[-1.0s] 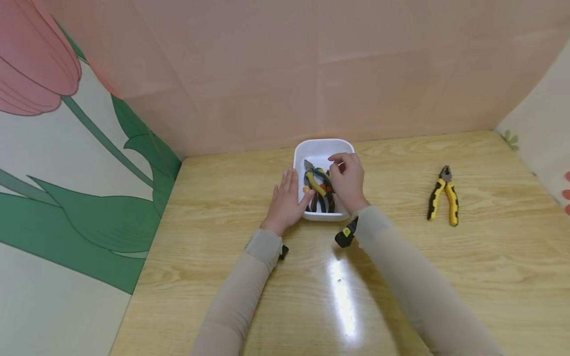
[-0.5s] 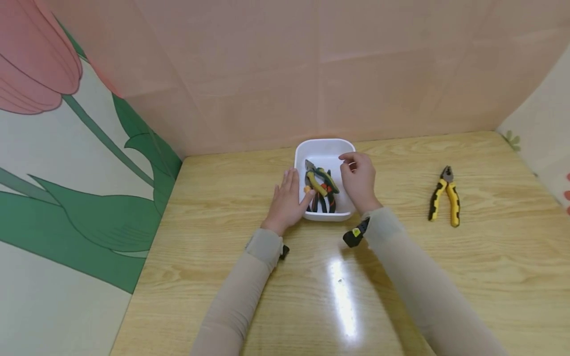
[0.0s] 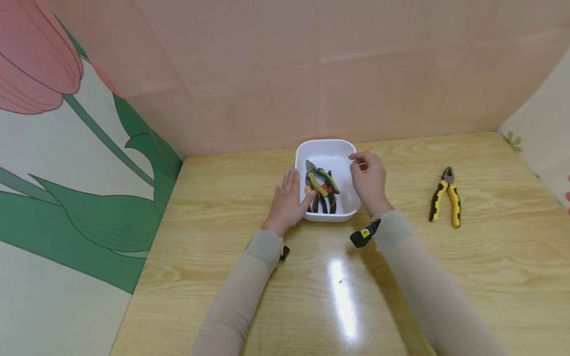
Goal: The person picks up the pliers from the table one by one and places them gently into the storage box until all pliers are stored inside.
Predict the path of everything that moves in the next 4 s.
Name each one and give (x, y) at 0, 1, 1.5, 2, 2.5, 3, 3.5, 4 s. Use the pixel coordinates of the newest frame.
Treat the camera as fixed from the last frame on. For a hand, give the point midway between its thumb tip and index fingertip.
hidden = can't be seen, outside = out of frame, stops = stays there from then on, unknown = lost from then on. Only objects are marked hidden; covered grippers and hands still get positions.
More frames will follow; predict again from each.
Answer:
right hand: (365, 161) (392, 155) (406, 153) (417, 155) (431, 156) (444, 159) (450, 167) (457, 177)

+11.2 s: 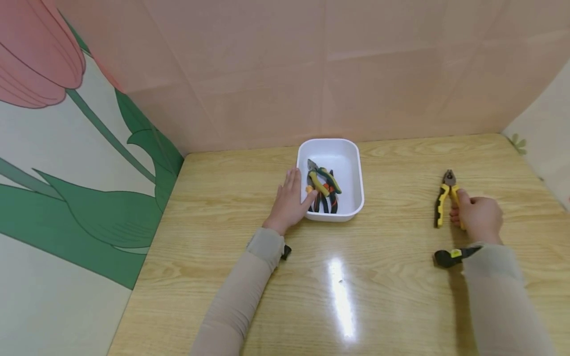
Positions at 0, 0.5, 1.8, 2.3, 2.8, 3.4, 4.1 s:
yellow and black pliers: (449, 189) (449, 189) (445, 187) (437, 183) (428, 179) (416, 174) hidden
right hand: (471, 198) (470, 199) (463, 197) (454, 193) (445, 188) (436, 183) unknown

